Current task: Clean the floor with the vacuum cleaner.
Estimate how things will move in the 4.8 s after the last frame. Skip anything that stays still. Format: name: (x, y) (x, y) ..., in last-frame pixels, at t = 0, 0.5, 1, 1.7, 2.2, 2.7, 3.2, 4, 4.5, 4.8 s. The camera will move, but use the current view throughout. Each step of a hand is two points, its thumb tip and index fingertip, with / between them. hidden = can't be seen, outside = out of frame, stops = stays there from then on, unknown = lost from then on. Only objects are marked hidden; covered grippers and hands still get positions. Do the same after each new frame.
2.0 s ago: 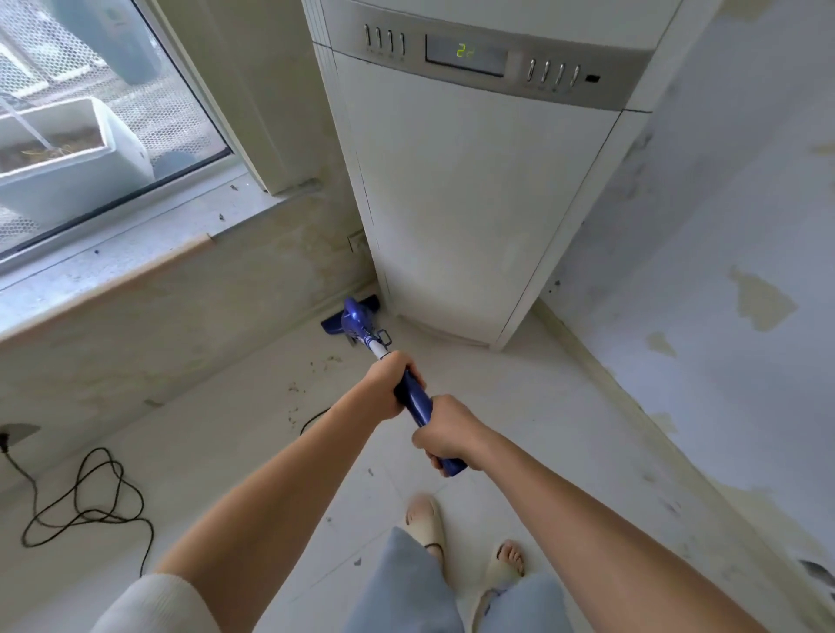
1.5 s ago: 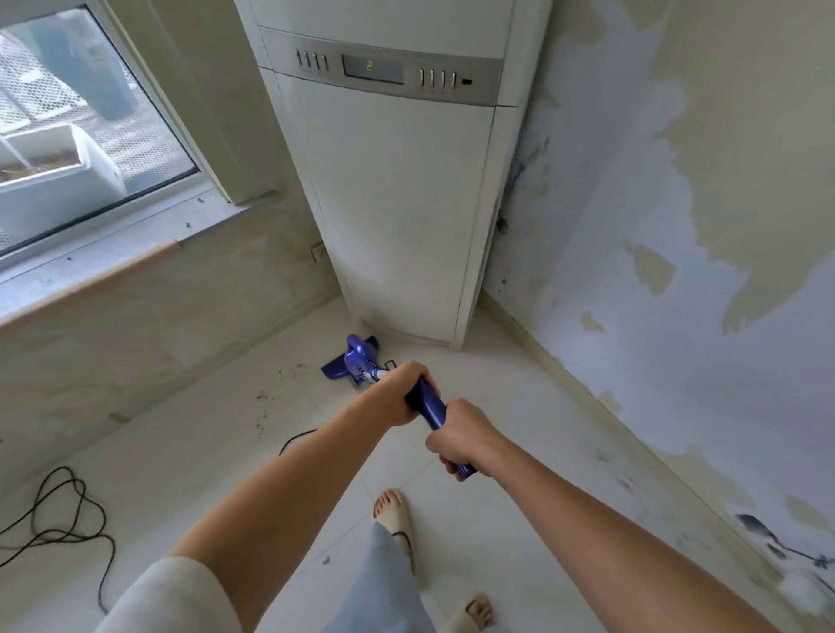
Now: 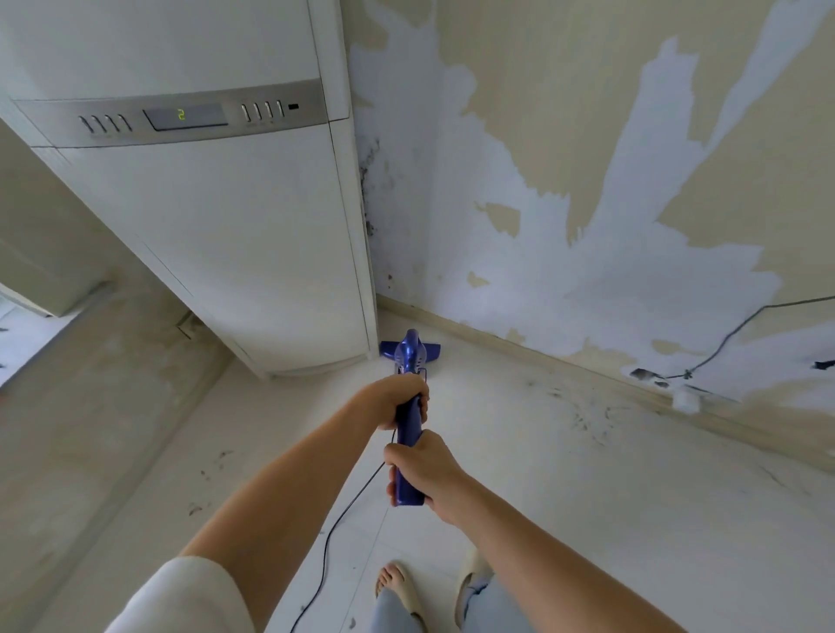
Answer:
blue corded stick vacuum cleaner: (411, 364) (420, 307) (430, 258) (362, 278) (358, 272) (358, 271) (351, 304) (390, 300) (430, 380) (444, 412)
left hand: (425, 405)/(424, 398) (424, 336)/(423, 330) (430, 287)/(431, 283) (362, 308)/(359, 303) (353, 304)/(350, 290) (357, 302)/(354, 295) (370, 319)/(370, 306) (407, 344)/(401, 335) (440, 429)/(440, 417) (437, 452)/(434, 439)
right hand: (389, 464)/(393, 453) (449, 355)/(451, 367) (385, 299)/(392, 295) (292, 328)/(301, 322) (292, 323)/(298, 316) (291, 324)/(298, 316) (307, 334)/(315, 326) (350, 370)/(357, 361) (383, 464)/(389, 454) (369, 486)/(377, 475)

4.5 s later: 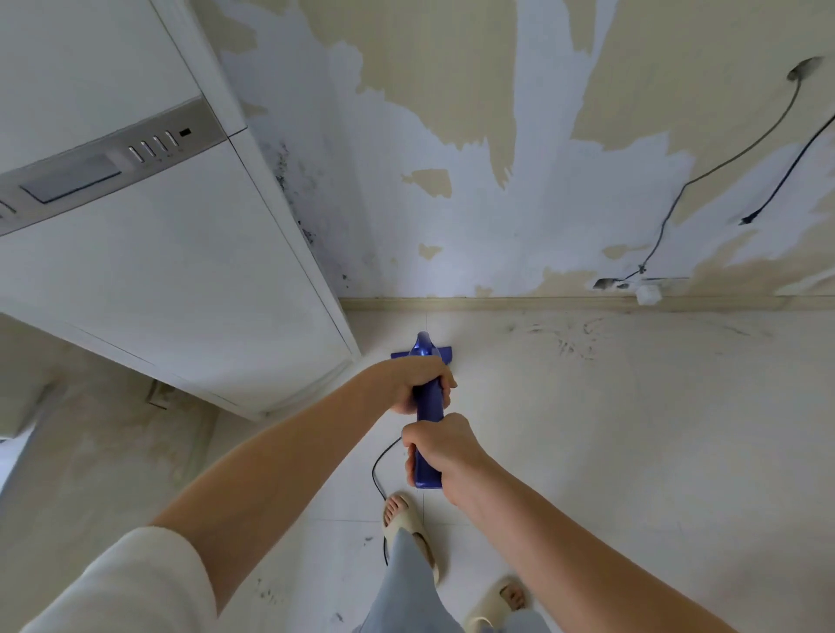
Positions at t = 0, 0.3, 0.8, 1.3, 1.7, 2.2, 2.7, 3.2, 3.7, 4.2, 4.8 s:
blue corded stick vacuum cleaner: (424, 352) (448, 377) (426, 320) (420, 302) (425, 292) (429, 321) (427, 327) (514, 394) (570, 378) (549, 296) (553, 316)
left hand: (449, 394)/(445, 383) (454, 415)/(447, 405) (448, 358)/(443, 349) (462, 327)/(453, 326) (457, 316)/(449, 317) (453, 357)/(453, 357) (442, 360)/(442, 362) (545, 432)/(547, 433) (599, 417)/(597, 415) (572, 330)/(572, 328) (577, 356)/(576, 355)
right hand: (409, 445)/(412, 434) (404, 469)/(408, 457) (410, 405)/(412, 397) (416, 375)/(424, 371) (422, 373)/(424, 361) (433, 421)/(435, 408) (429, 421)/(429, 411) (537, 506)/(536, 494) (603, 488)/(594, 473) (564, 374)/(563, 365) (564, 406)/(558, 395)

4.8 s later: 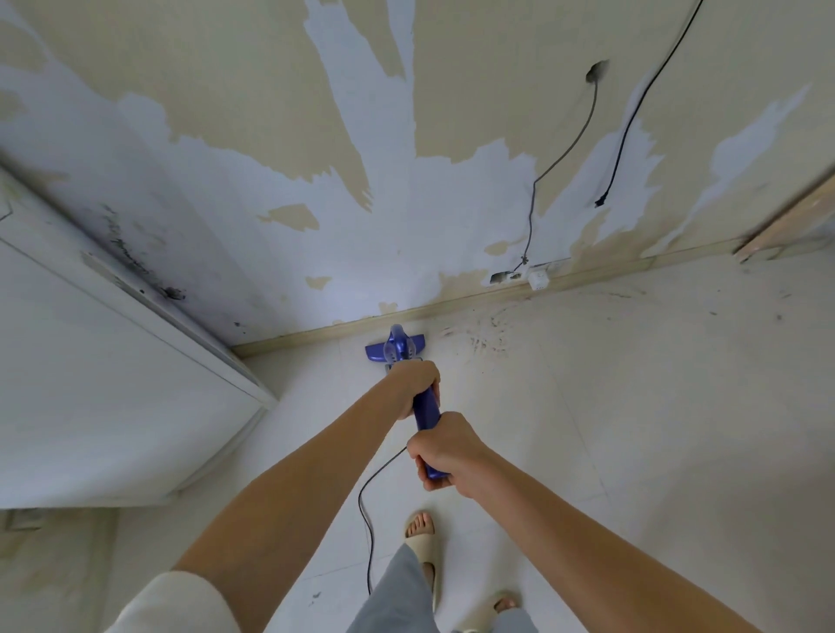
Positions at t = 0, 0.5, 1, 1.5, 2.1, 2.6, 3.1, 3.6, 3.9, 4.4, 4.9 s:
blue corded stick vacuum cleaner: (401, 356) (402, 353) (407, 368) (397, 343) (486, 370) (564, 374) (528, 307) (531, 306) (531, 305) (542, 310) (534, 310)
left hand: (436, 389)/(434, 388) (445, 379)/(442, 377) (458, 387)/(454, 386) (439, 363)/(434, 362) (532, 400)/(533, 391) (598, 409)/(601, 404) (553, 341)/(556, 336) (569, 337)/(570, 331) stops
right hand: (418, 453)/(415, 440) (435, 445)/(432, 437) (445, 458)/(442, 452) (425, 428)/(421, 418) (532, 462)/(531, 450) (621, 475)/(611, 465) (560, 391)/(553, 381) (583, 385)/(572, 378) (573, 388)/(564, 381) (586, 391)/(576, 382) (574, 391)/(569, 385)

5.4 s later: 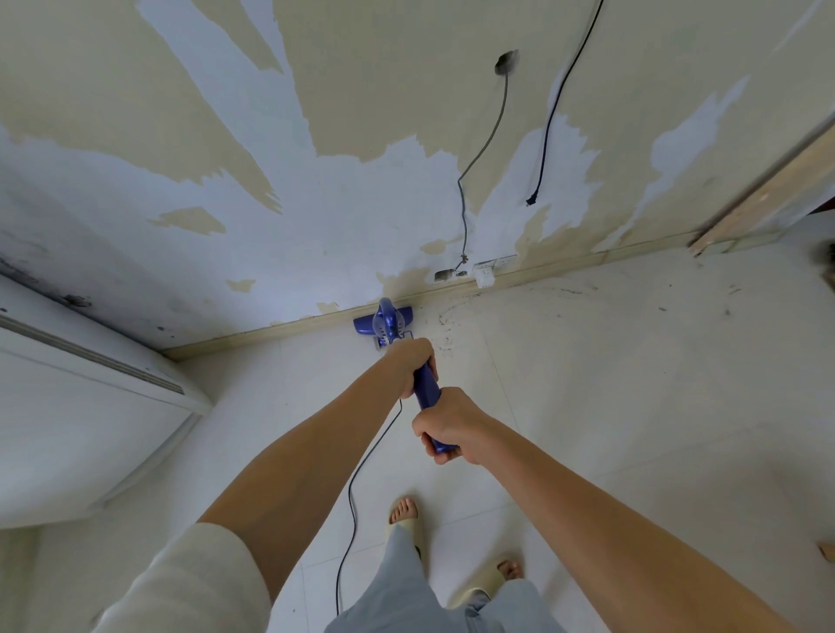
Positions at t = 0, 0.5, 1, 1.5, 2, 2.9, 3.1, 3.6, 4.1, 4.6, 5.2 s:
blue corded stick vacuum cleaner: (393, 337) (350, 346) (350, 343) (409, 346) (446, 316) (571, 322) (553, 313) (542, 322) (530, 311) (542, 324) (528, 312)
left hand: (429, 370)/(431, 363) (375, 377)/(374, 372) (385, 374)/(386, 368) (465, 371)/(469, 366) (492, 348)/(494, 345) (595, 355)/(592, 350) (571, 350)/(572, 343) (569, 358)/(573, 353) (564, 344)/(565, 338) (582, 358)/(584, 352) (564, 345)/(566, 339)
right hand: (424, 431)/(418, 422) (347, 450)/(344, 434) (360, 440)/(359, 430) (456, 435)/(456, 426) (481, 401)/(482, 392) (617, 410)/(607, 401) (583, 405)/(571, 395) (594, 418)/(585, 410) (578, 400)/(571, 392) (603, 416)/(595, 408) (580, 403)/(573, 394)

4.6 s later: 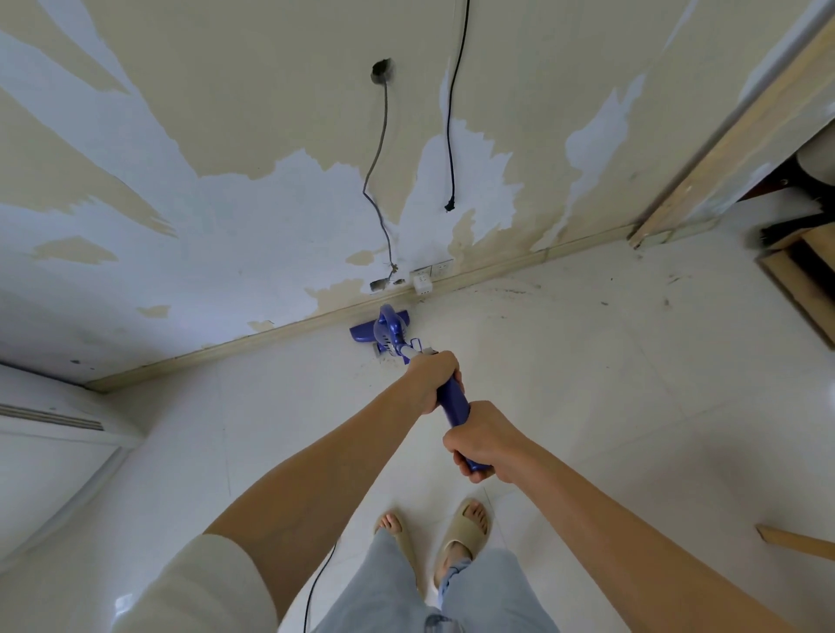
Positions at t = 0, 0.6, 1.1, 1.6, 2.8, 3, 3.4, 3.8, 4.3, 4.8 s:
blue corded stick vacuum cleaner: (404, 348) (392, 336) (411, 328) (517, 328) (532, 306) (530, 300) (523, 304) (533, 307) (521, 301) (510, 299)
left hand: (454, 380)/(455, 374) (439, 366)/(439, 361) (464, 354)/(464, 347) (571, 342)/(575, 337) (571, 336)/(572, 330) (567, 326)/(567, 320) (559, 339)/(561, 335) (567, 329)/(561, 327) (554, 334)/(557, 330) (525, 330)/(529, 324)
right hand: (457, 446)/(452, 437) (436, 433)/(429, 424) (472, 413)/(467, 407) (607, 388)/(595, 380) (597, 387)/(588, 380) (587, 377)/(581, 370) (584, 396)/(572, 387) (580, 387)/(573, 381) (573, 389)/(563, 382) (552, 388)/(546, 379)

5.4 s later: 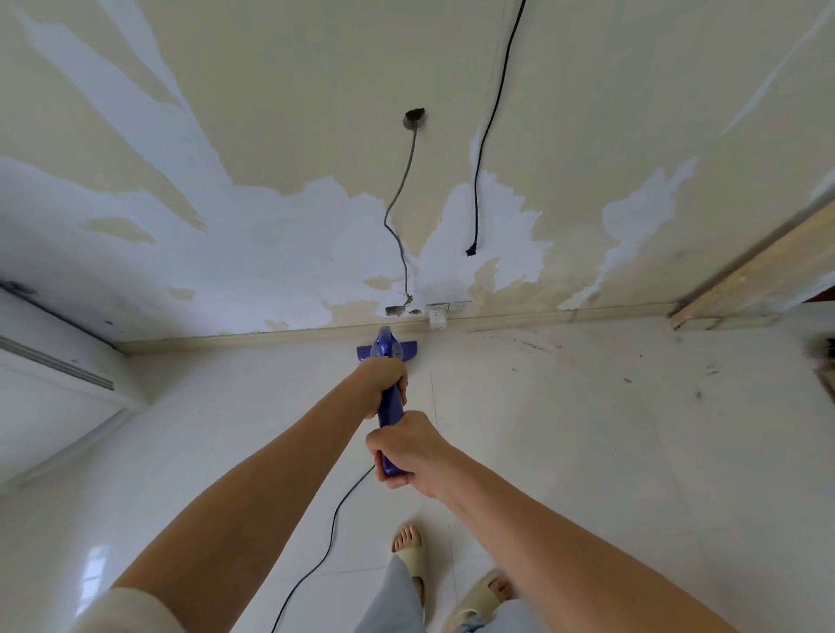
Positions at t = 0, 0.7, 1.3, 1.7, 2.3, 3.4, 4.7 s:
blue corded stick vacuum cleaner: (388, 354) (346, 334) (474, 380) (639, 415) (636, 350) (700, 368) (685, 344)
left hand: (399, 388)/(405, 383) (359, 367)/(359, 361) (521, 411)/(522, 409) (674, 448)/(684, 449) (661, 382)/(663, 379) (711, 399)/(714, 394) (682, 375)/(688, 367)
right hand: (381, 454)/(376, 441) (312, 428)/(310, 417) (518, 482)/(514, 467) (699, 530)/(701, 517) (671, 440)/(672, 433) (750, 464)/(734, 455) (707, 433)/(701, 423)

